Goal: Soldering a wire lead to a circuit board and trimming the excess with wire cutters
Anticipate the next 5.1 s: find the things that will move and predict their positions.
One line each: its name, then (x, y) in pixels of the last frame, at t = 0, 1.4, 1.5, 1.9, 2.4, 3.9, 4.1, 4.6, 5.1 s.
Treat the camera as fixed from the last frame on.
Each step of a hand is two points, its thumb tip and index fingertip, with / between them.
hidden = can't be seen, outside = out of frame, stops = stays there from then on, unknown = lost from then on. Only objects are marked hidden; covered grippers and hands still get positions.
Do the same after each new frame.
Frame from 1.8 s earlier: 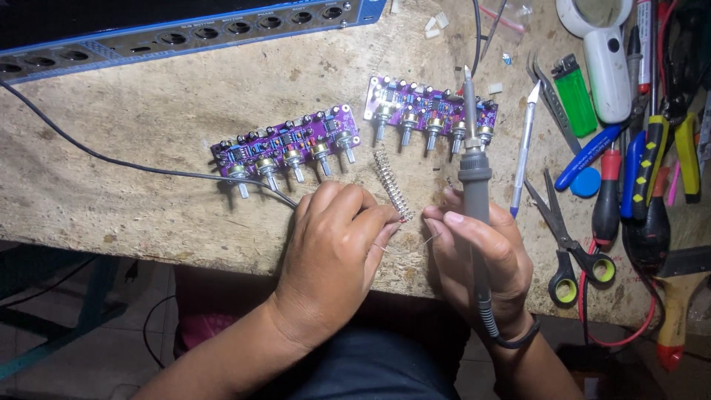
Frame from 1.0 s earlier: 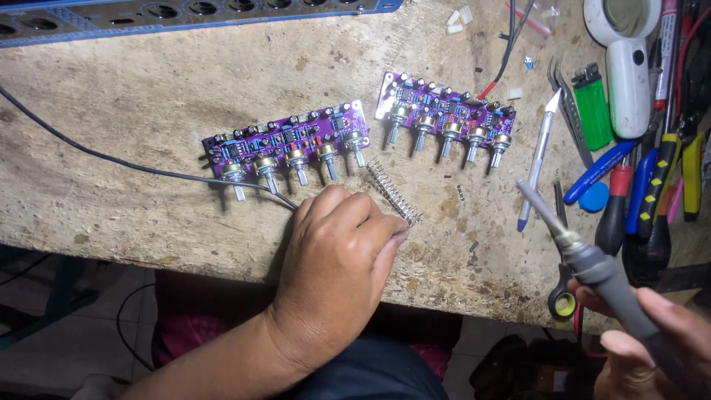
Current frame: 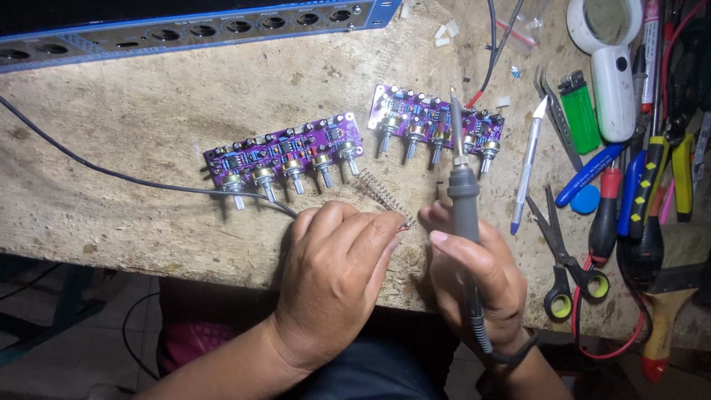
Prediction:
grey soldering iron: (464, 213) (457, 220) (457, 221) (455, 221) (469, 211) (463, 205) (465, 205) (479, 276) (611, 247)
purple circuit board with knobs: (435, 122) (435, 122) (435, 122) (435, 122) (435, 122) (435, 122) (435, 122) (435, 122) (464, 112)
strip of metal crimp terminals: (383, 194) (400, 192) (398, 193) (396, 193) (401, 209) (399, 204) (396, 198) (384, 253) (412, 202)
black cable with red lead: (133, 180) (126, 189) (129, 189) (129, 188) (129, 181) (121, 180) (116, 180) (128, 230) (132, 169)
left hand: (397, 235)/(402, 222) (394, 234)/(385, 226) (393, 235)/(385, 224) (389, 235)/(387, 223) (383, 230)/(388, 221) (389, 238)/(387, 223) (390, 239)/(387, 223) (381, 280)/(375, 273) (444, 158)/(452, 91)
right hand: (430, 262)/(436, 241) (424, 261)/(428, 245) (425, 262)/(428, 245) (424, 263)/(428, 247) (424, 248)/(438, 234) (413, 234)/(438, 219) (411, 236)/(439, 225) (431, 302)/(456, 298) (551, 261)/(581, 261)

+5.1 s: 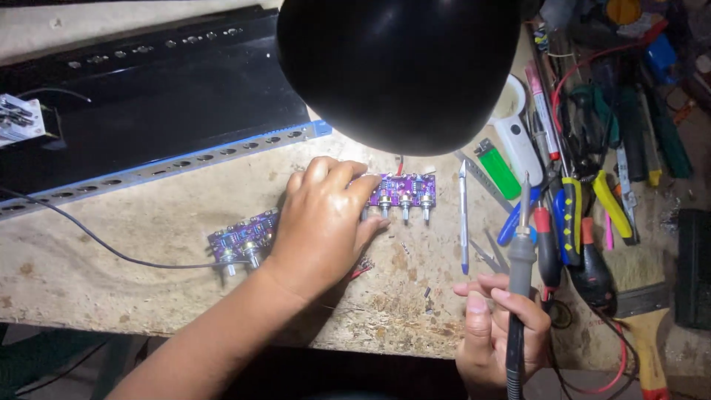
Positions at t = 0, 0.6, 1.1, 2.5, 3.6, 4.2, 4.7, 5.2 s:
grey soldering iron: (520, 283) (512, 277) (509, 278) (401, 272) (455, 340) (430, 362) stops
purple circuit board with knobs: (393, 191) (394, 193) (396, 171) (365, 180) stops
strip of metal crimp terminals: (364, 264) (364, 264) (364, 264) (349, 261) (356, 259) stops
black cable with red lead: (144, 262) (144, 262) (144, 262) (152, 270) stops
left hand: (382, 227)/(375, 180) (380, 229)/(381, 195) (384, 206)/(367, 179) (349, 295)/(342, 293) (338, 292)/(333, 274) (334, 291)/(338, 267) stops
right hand: (478, 300)/(499, 298) (473, 304)/(497, 301) (472, 302)/(494, 298) (364, 308)/(376, 297) (453, 377)/(471, 335) (433, 391)/(441, 367) (432, 399)/(439, 371) outside/(437, 370)

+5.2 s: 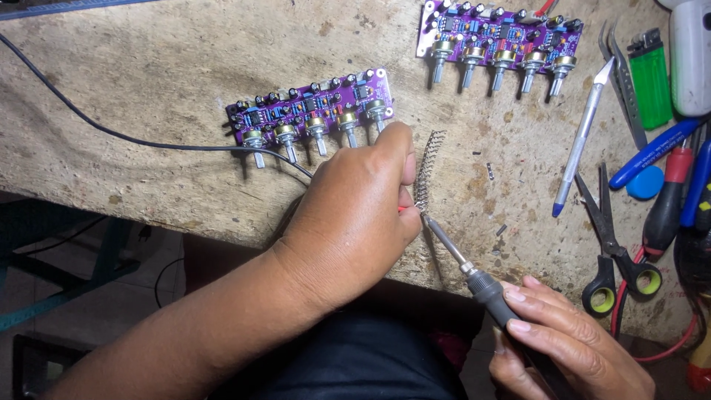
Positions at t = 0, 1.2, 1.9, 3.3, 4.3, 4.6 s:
grey soldering iron: (499, 308) (494, 307) (528, 315) outside outside outside
black cable with red lead: (150, 143) (156, 138) (157, 135) hidden (116, 126) (112, 127)
left hand: (395, 206)/(407, 180) (401, 208)/(403, 194) (399, 209)/(400, 193) unknown
right hand: (492, 349)/(516, 323) (490, 363)/(510, 326) (526, 368)/(555, 334) outside (647, 252)/(661, 235) (601, 210)/(620, 185)

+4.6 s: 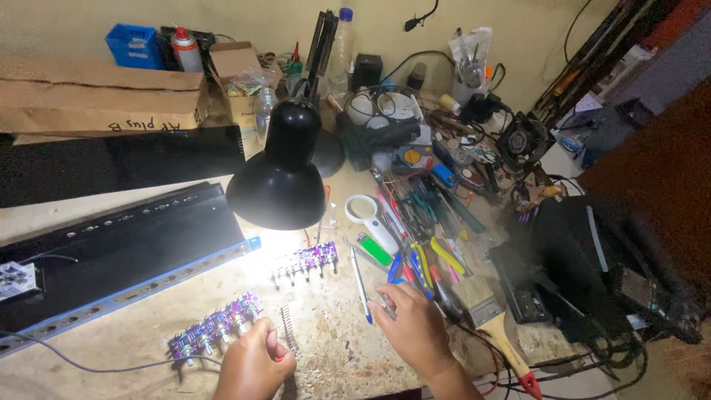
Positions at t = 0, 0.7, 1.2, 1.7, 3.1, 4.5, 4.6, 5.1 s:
black cable with red lead: (106, 371) (105, 367) (101, 373) (85, 366) (86, 322) (163, 326) (163, 326) (90, 335)
yellow-handled wire stripper: (428, 247) (428, 247) (428, 243) (437, 239) (443, 231) (448, 235) stops
left hand: (277, 358)/(268, 355) (278, 356)/(269, 349) (286, 356)/(277, 351) (276, 326)/(273, 320) (271, 275)/(269, 268) (275, 272)/(274, 261) (277, 271)/(276, 264) (264, 267)/(260, 264)
right hand: (374, 307)/(376, 293) (426, 277)/(430, 271) (422, 267)/(418, 267) (412, 265)/(411, 253) (455, 235)/(455, 241) (382, 264)/(402, 271) (386, 263)/(402, 268) (387, 271)/(401, 283)

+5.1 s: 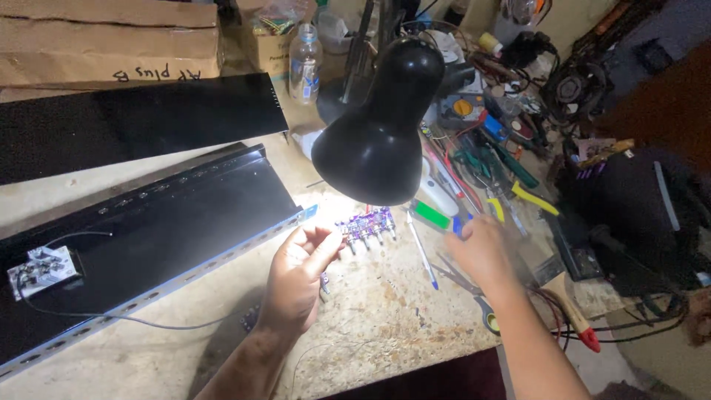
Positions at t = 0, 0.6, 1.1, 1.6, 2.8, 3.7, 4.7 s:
strip of metal crimp terminals: hidden (365, 230) (363, 224) (372, 228) (370, 230) (375, 235) (353, 272)
black cable with red lead: (167, 326) (159, 315) (162, 305) (166, 304) (162, 307) (162, 308) (163, 314)
blue-handled wire cutters: (459, 226) (419, 264) (374, 274) (376, 274) (376, 270) stops
left hand: (338, 239)/(333, 236) (342, 242)/(336, 240) (347, 245)/(341, 239) (348, 247)/(344, 242) (354, 248)/(351, 242) (355, 249)/(330, 249) (352, 246)/(333, 230)
right hand: (451, 235)/(466, 247) (428, 284)/(415, 268) (363, 280)/(364, 283) (365, 279)/(365, 281) (367, 275)/(357, 251) (365, 275)/(365, 278) (363, 287)/(372, 269)

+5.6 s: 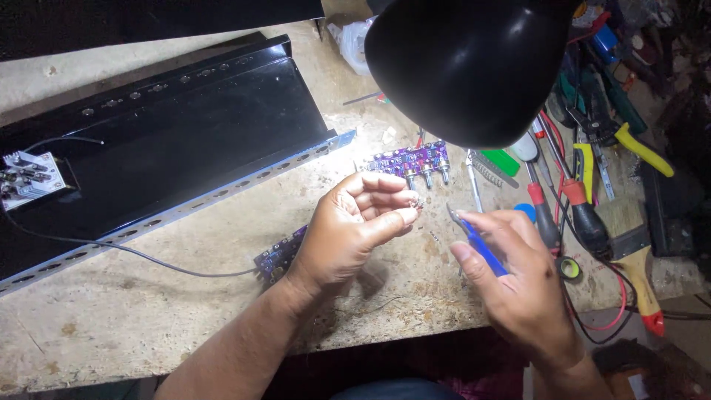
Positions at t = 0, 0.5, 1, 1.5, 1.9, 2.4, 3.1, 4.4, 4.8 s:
black cable with red lead: (172, 267) (172, 265) (175, 262) (172, 263) (169, 264) (177, 264) (191, 259) (175, 262) (171, 259)
blue-handled wire cutters: (475, 239) (446, 263) (443, 270) (449, 274) (458, 271) (482, 214) (497, 222) (486, 251) (479, 255)
left hand: (413, 217)/(403, 190) (416, 221)/(408, 192) (419, 218)/(412, 196) (421, 221)/(412, 197) (421, 225)/(407, 200) (434, 242)/(412, 203) (438, 251)/(431, 215) (429, 230)/(431, 226) (429, 230)/(430, 224)
right hand: (459, 249)/(460, 215) (453, 259)/(422, 255) (459, 260)/(419, 267) (464, 259)/(421, 272) (471, 258)/(433, 268) (447, 235)/(451, 218) (455, 251)/(461, 228) (443, 226)/(462, 223) (439, 226)/(457, 228)

